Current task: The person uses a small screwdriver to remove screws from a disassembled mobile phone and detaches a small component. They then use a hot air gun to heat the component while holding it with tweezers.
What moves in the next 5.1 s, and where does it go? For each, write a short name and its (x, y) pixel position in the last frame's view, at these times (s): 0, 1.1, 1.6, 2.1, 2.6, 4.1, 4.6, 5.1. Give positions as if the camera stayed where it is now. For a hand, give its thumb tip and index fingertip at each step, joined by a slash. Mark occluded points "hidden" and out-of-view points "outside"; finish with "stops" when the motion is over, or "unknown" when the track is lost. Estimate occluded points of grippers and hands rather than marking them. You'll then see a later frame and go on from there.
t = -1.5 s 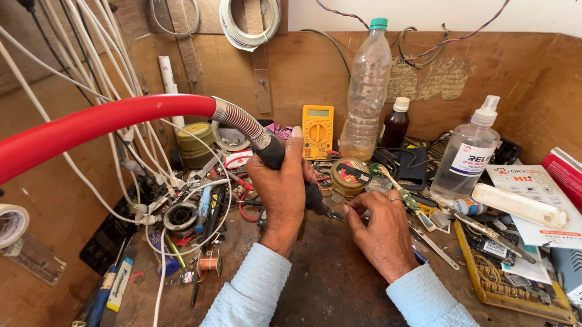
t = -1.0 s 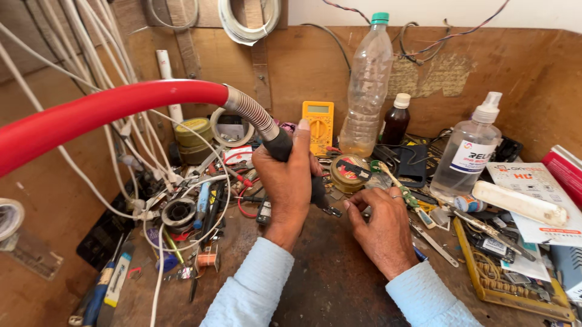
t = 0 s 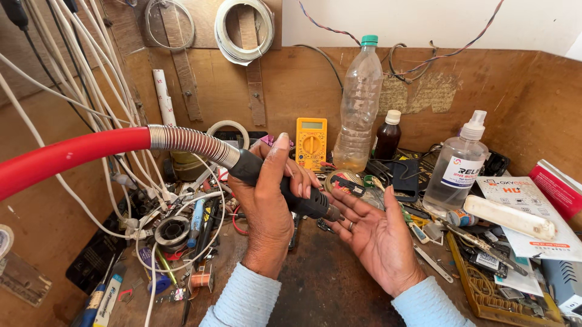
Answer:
hot air gun with black handle and red hose: (248, 167) (260, 170) (271, 170) (268, 167) (273, 167) (270, 158) (279, 164) (270, 166)
left hand: (280, 140)/(280, 171) (289, 147)/(282, 172) (299, 153)/(297, 175) (292, 146)/(294, 174) (296, 145)/(299, 171) (294, 143)/(295, 167) (306, 143)/(303, 171) (298, 145)/(298, 169)
right hand: (392, 185)/(331, 189) (354, 208)/(360, 210) (363, 206)/(367, 205) (363, 205)/(367, 205) (360, 207)/(365, 208) (356, 206)/(361, 206) (355, 208)/(360, 208) (351, 212)/(358, 212)

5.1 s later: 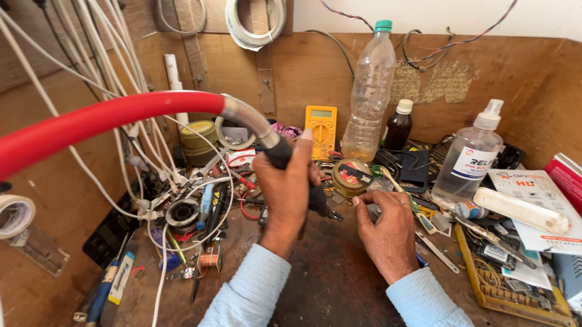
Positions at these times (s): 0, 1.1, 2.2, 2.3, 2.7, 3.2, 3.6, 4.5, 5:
hot air gun with black handle and red hose: (278, 153) (278, 154) (275, 150) (283, 154) (286, 150) (284, 153) (270, 140) (277, 147) (283, 150)
left hand: (307, 132)/(306, 157) (307, 133)/(307, 159) (303, 132)/(304, 161) (312, 135)/(309, 159) (310, 133)/(312, 160) (312, 131)/(307, 159) (299, 120)/(300, 146) (303, 129)/(305, 155) (308, 131)/(314, 158)

